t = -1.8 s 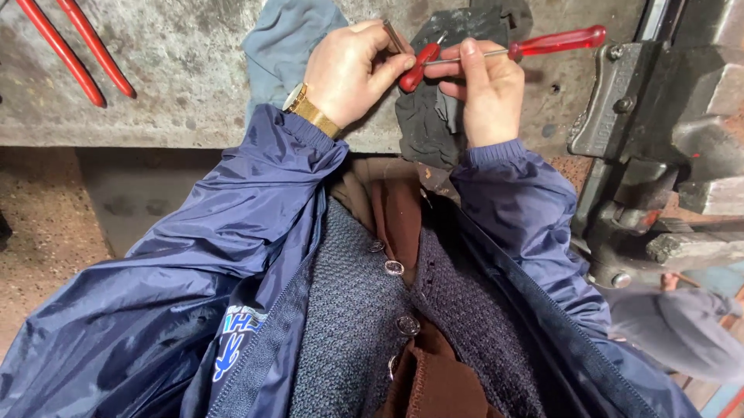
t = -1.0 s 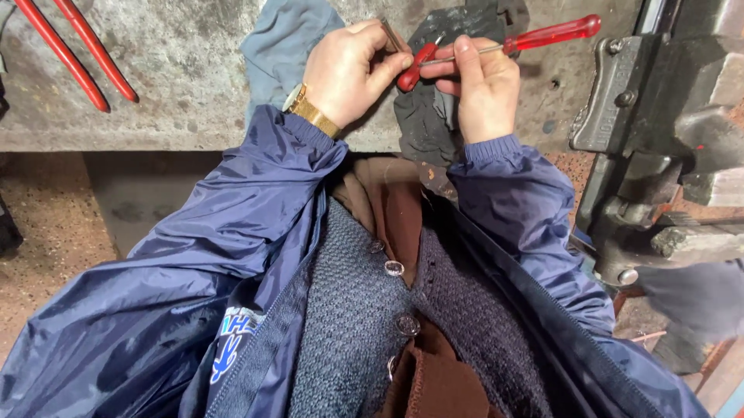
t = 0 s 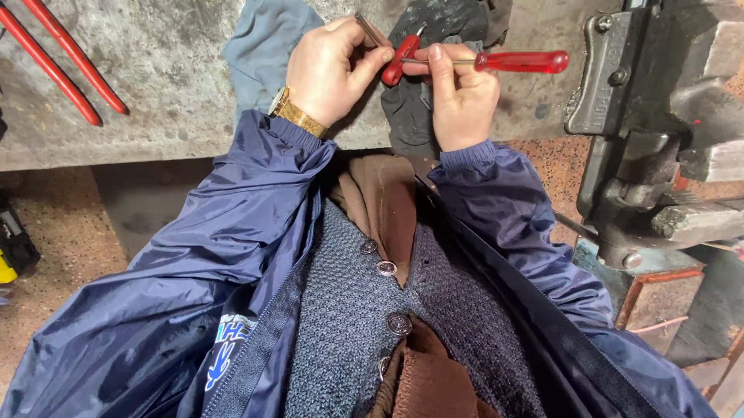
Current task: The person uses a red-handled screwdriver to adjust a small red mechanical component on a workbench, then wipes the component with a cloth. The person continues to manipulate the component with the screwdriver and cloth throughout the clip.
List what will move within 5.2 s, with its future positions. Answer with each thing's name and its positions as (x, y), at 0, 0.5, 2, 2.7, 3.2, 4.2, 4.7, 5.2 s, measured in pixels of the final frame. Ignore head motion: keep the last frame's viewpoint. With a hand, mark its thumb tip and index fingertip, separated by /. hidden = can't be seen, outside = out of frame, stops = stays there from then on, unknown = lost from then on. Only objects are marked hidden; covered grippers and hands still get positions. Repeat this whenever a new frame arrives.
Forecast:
red-handled screwdriver: (485, 62) (466, 103) (465, 109) (445, 128) (440, 138) (456, 113) (458, 115) (444, 124)
right hand: (438, 48)/(412, 62) (427, 77)/(415, 63) (428, 77)/(413, 65) (418, 85)/(404, 75) (422, 93)/(412, 79) (424, 75)/(409, 63) (426, 77)/(407, 68) (419, 82)/(406, 68)

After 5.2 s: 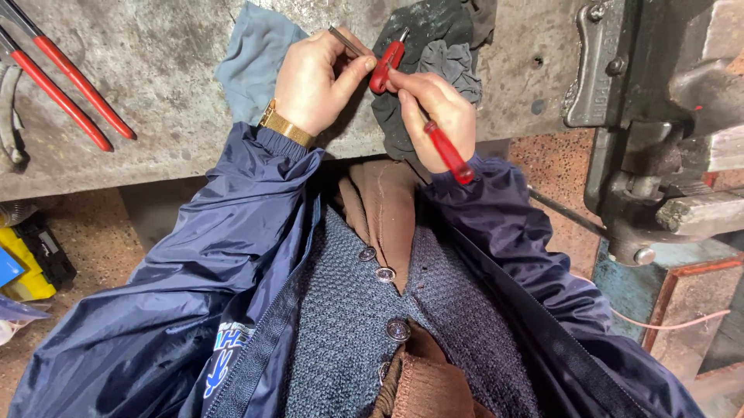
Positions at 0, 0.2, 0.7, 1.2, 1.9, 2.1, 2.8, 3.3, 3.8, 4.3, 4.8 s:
red-handled screwdriver: (431, 129) (442, 124) (446, 109) (436, 120) (424, 131) (419, 130) (469, 94) (464, 85) stops
right hand: (404, 89)/(390, 77) (416, 81)/(404, 64) (410, 78)/(394, 67) (405, 84)/(389, 72) (402, 89)/(386, 75) (404, 88)/(385, 73) (437, 60)/(429, 50) (422, 59)/(414, 61) (419, 63)/(411, 63) stops

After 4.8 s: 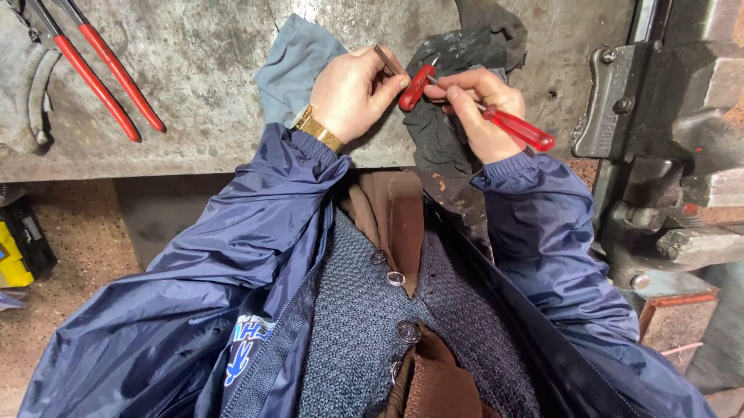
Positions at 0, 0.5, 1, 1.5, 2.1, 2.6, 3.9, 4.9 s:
red-handled screwdriver: (492, 114) (493, 112) (488, 111) (488, 111) (492, 108) (487, 118) (484, 148) (420, 119)
left hand: (403, 79)/(395, 78) (403, 77)/(396, 77) (402, 79)/(396, 78) (404, 76)/(394, 77) (404, 77)/(395, 76) (401, 76)/(397, 76) (400, 73)/(394, 68) (403, 96)/(395, 81)
right hand: (451, 87)/(442, 86) (452, 86)/(443, 85) (449, 86)/(440, 83) (448, 85)/(438, 84) (450, 86)/(438, 84) (455, 82)/(446, 74) (476, 127)/(494, 127) (424, 154)/(427, 130)

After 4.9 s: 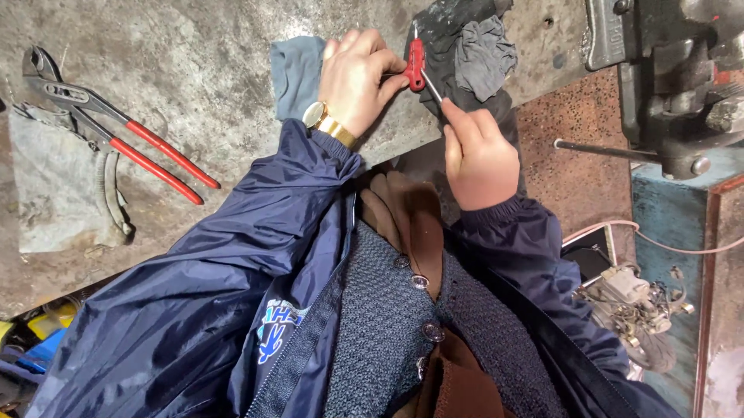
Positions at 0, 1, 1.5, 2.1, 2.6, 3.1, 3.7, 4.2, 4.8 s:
red-handled screwdriver: (437, 95) (426, 91) (426, 92) (426, 83) (424, 76) (422, 75) (422, 74) (421, 73) (429, 88)
right hand: (451, 125)/(447, 103) (434, 126)/(432, 98) (439, 126)/(432, 97) (439, 119)/(433, 88) (438, 109)/(431, 79) (440, 109)/(429, 80) (438, 107)/(429, 76) (438, 106)/(429, 75) (450, 122)/(438, 93)

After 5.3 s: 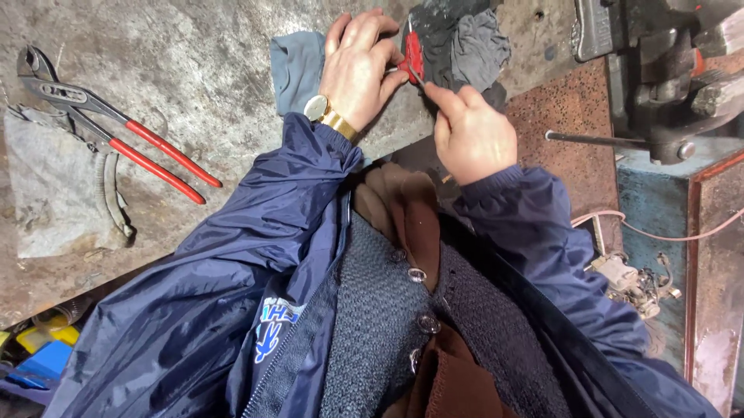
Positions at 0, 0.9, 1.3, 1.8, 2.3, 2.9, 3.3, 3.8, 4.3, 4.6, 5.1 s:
red-handled screwdriver: (421, 81) (414, 83) (423, 56) (431, 66) (431, 56) (433, 54) (436, 62) (437, 55) (441, 66) (450, 47) (444, 48)
right hand: (443, 112)/(430, 86) (436, 114)/(423, 88) (440, 88)/(428, 57) (453, 96)/(438, 70) (453, 90)/(437, 59) (456, 91)/(440, 61) (459, 96)/(442, 67) (464, 78)/(444, 54) (477, 71)/(449, 60) (485, 59)/(460, 39) (479, 56)/(450, 41)

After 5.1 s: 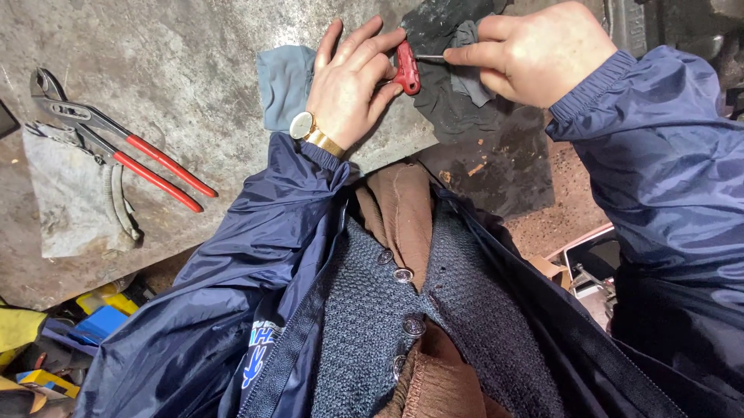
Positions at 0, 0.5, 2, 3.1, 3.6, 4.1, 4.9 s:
red-handled screwdriver: (437, 58) (426, 68) (434, 78) (424, 101) (451, 80) (424, 63) (422, 60)
right hand: (476, 67)/(444, 51) (453, 106)/(437, 71) (470, 104)/(443, 79) (431, 114)/(413, 83) (467, 101)/(451, 74) (457, 83)/(431, 62) (456, 67)/(430, 56)

